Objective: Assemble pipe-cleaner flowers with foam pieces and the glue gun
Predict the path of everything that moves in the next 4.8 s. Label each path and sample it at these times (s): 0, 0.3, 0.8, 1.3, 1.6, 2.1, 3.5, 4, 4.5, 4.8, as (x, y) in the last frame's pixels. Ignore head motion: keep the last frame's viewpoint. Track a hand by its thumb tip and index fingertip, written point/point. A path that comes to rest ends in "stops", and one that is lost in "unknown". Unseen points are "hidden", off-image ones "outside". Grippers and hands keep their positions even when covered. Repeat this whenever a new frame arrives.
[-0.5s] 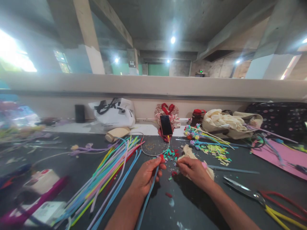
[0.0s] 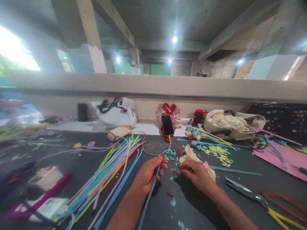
blue pipe cleaner with red flower tip: (151, 190) (151, 191) (154, 193) (157, 190) (158, 191) (159, 192) (162, 191) (162, 192) (160, 190) (160, 188)
small red foam piece: (176, 172) (176, 172) (174, 170) (172, 167) (174, 169) (175, 169) (175, 169) (176, 170) (180, 161) (179, 163)
left hand: (163, 158)/(165, 161) (164, 159)/(166, 162) (167, 163)/(168, 163) (170, 165)/(173, 166) (172, 168)/(172, 169) (175, 171)/(174, 172) (178, 170)/(174, 175) (180, 171)/(176, 173) (175, 170)/(177, 173) (173, 169)/(179, 172)
right hand: (182, 171)/(179, 172) (181, 168)/(177, 170) (175, 171)/(176, 174) (179, 171)/(174, 172) (177, 170)/(176, 172) (176, 168)/(174, 171) (176, 171)/(176, 174) (177, 170)/(177, 176) (180, 163)/(182, 169) (181, 163)/(183, 170)

